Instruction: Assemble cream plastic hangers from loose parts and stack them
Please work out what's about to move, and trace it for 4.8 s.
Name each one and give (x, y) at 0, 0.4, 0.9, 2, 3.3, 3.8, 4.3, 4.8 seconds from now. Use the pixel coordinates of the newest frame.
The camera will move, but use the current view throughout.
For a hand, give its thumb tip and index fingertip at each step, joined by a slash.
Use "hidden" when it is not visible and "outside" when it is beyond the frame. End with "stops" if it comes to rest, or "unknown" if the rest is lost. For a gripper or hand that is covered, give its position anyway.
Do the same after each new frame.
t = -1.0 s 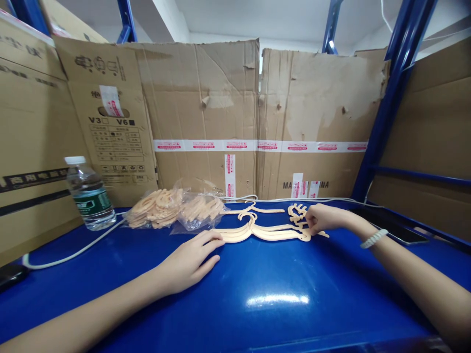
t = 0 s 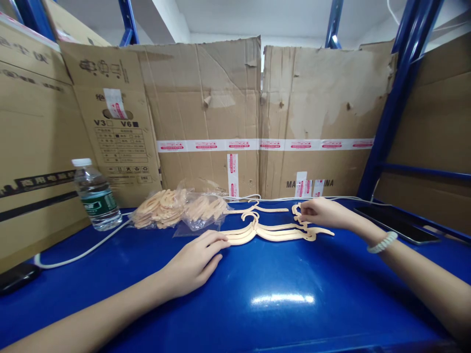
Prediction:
cream plastic hanger: (256, 207) (256, 207) (256, 207) (258, 206) (258, 195) (250, 217) (257, 223) (255, 222)
left hand: (219, 255)/(234, 247) (224, 263)/(241, 263) (224, 266)/(240, 268) (227, 266)/(245, 258) (216, 239)/(228, 225) (222, 243)/(234, 238) stops
right hand: (301, 217)/(310, 220) (300, 216)/(308, 219) (299, 210)/(306, 214) (285, 214)/(283, 216) (296, 203)/(306, 204) (298, 218)/(299, 219) (318, 210)/(309, 210) (308, 209)/(304, 213)

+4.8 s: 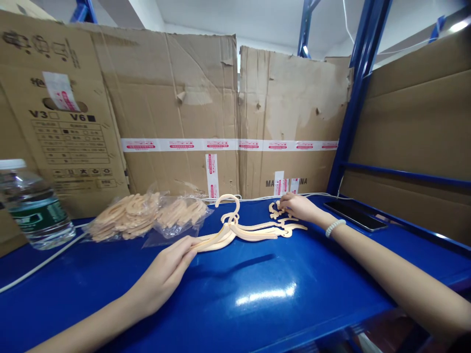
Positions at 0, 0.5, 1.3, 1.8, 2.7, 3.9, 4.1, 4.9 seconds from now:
cream plastic hanger: (231, 225) (227, 218) (225, 219) (229, 224) (222, 216) (230, 242) stops
small cream hanger end piece: (283, 204) (278, 196) (278, 207) (272, 210) (274, 203) (294, 239) stops
left hand: (197, 249)/(207, 244) (194, 245)/(204, 244) (192, 243)/(202, 242) (191, 246)/(201, 243) (193, 245)/(203, 241) (194, 258)/(198, 257) (194, 260)/(201, 256) (194, 260)/(204, 257)
right hand: (285, 207)/(281, 211) (279, 193)/(274, 193) (270, 220)/(271, 220) (267, 224)/(272, 225) (262, 223)/(272, 217) (286, 224)/(290, 225) (294, 204)/(286, 203) (265, 206)/(260, 207)

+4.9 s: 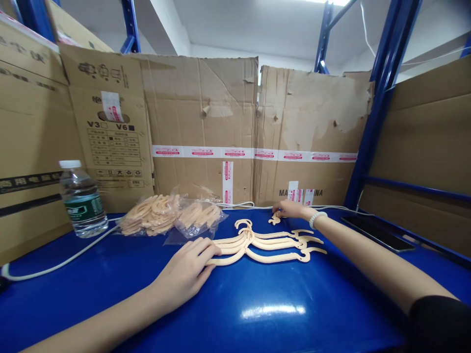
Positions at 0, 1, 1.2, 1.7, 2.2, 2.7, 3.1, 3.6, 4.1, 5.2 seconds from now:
cream plastic hanger: (249, 240) (247, 240) (246, 238) (264, 226) stops
cream plastic hanger: (249, 232) (248, 233) (248, 231) (263, 221) stops
cream plastic hanger: (245, 250) (245, 250) (246, 246) (265, 232) stops
small cream hanger end piece: (311, 253) (313, 252) (315, 251) (327, 239) (323, 235) (322, 236) (318, 231) stops
small cream hanger end piece: hidden hidden hidden hidden hidden hidden hidden hidden (275, 212) (211, 242)
left hand: (212, 260)/(221, 258) (215, 260)/(221, 264) (215, 263)/(226, 259) (214, 264)/(224, 259) (216, 262)/(224, 259) (216, 264)/(225, 259) (218, 266)/(228, 260) (227, 281)/(240, 276) (227, 283)/(240, 277) (224, 255)/(223, 247)
right hand: (279, 215)/(273, 215) (242, 263)/(243, 231) (246, 248)/(244, 228) (265, 234)/(261, 217) (262, 232)/(256, 216) (301, 238)/(301, 235) (299, 215)/(296, 217) (281, 216)/(271, 217) (283, 218)/(270, 216) (252, 274)/(236, 257)

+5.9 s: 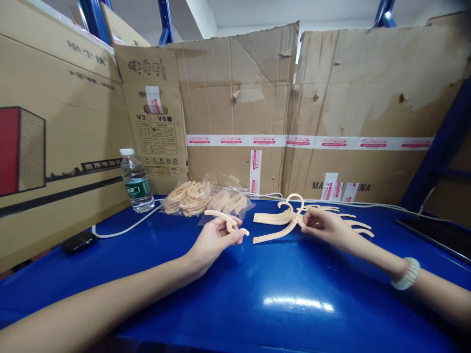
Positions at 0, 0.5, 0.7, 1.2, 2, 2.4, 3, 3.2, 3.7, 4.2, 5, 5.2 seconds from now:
cream plastic hanger: (297, 219) (301, 219) (303, 221) (301, 227) (296, 229) (306, 203) (299, 239) (300, 241) (292, 233) stops
small cream hanger end piece: (361, 231) hidden hidden hidden hidden hidden (387, 252) (381, 249) (370, 241) (366, 243) stops
small cream hanger end piece: (227, 222) (227, 223) (226, 224) (224, 224) (213, 220) (223, 214) (225, 245) (222, 248) (222, 239) stops
left hand: (249, 231)/(239, 227) (247, 229)/(242, 231) (246, 228)/(240, 231) (239, 230)/(238, 233) (241, 227)/(229, 229) (247, 232)/(246, 233) (262, 298)/(281, 270) (262, 300)/(279, 272) (258, 280)/(271, 264) (259, 286)/(275, 272) (256, 286)/(273, 275) (256, 288)/(273, 277)
right hand: (300, 228)/(305, 227) (302, 229)/(303, 225) (303, 230)/(302, 225) (303, 235)/(298, 230) (300, 239)/(297, 237) (307, 214)/(304, 210) (302, 242)/(299, 244) (309, 249)/(301, 246) (304, 241)/(294, 232) (369, 243)/(353, 236) (351, 212)/(340, 214) (342, 206)/(331, 206)

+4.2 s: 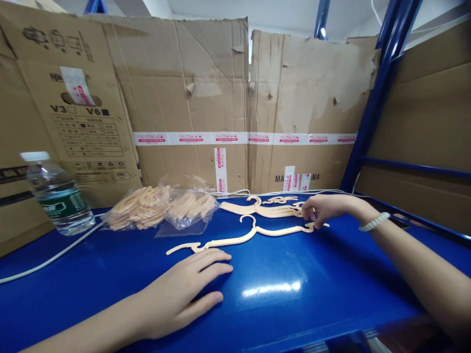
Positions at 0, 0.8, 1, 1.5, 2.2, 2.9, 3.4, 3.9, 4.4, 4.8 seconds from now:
small cream hanger end piece: (185, 247) (175, 253) stops
small cream hanger end piece: hidden hidden hidden hidden hidden (285, 195) (262, 200) (208, 241) (206, 233) (197, 232)
left hand: (220, 294)/(237, 274) (218, 295)/(235, 278) (218, 297)/(236, 281) (216, 297)/(239, 286) (217, 297)/(240, 287) (217, 298)/(239, 288) (221, 311)/(244, 281) (221, 294)/(233, 252) (216, 265)/(227, 239) (212, 247)/(202, 245)
right hand: (318, 226)/(307, 222) (305, 202)/(297, 204) (298, 197)/(290, 198) (296, 202)/(280, 200) (294, 207)/(277, 204) (294, 199)/(278, 199) (264, 217)/(249, 207) (252, 281)/(228, 244) (249, 273)/(228, 235) (261, 224)/(250, 214)

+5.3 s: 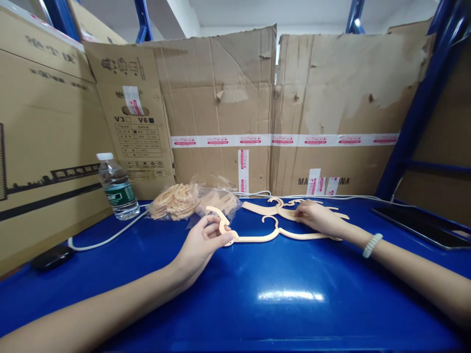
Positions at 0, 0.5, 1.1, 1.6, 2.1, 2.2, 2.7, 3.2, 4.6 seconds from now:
cream plastic hanger: (278, 210) (289, 194) (297, 215) (292, 219) (291, 220) (290, 224) (284, 228) (275, 203) (279, 233)
small cream hanger end piece: (222, 220) (209, 224) (213, 225) (212, 225) (210, 225) (207, 224) (203, 222) (195, 219) (211, 244)
left hand: (237, 234)/(223, 224) (235, 230)/(229, 226) (235, 232)/(233, 233) (233, 232)/(226, 235) (232, 230)/(228, 231) (232, 231)/(229, 230) (229, 230)/(219, 231) (224, 220)/(218, 224) (247, 288)/(257, 268)
right hand: (297, 217)/(297, 220) (304, 209)/(304, 208) (304, 226)/(302, 222) (299, 225)/(298, 222) (297, 221)/(298, 221) (297, 223)/(298, 223) (295, 228)/(299, 229) (293, 220)/(295, 222) (310, 244)/(302, 236)

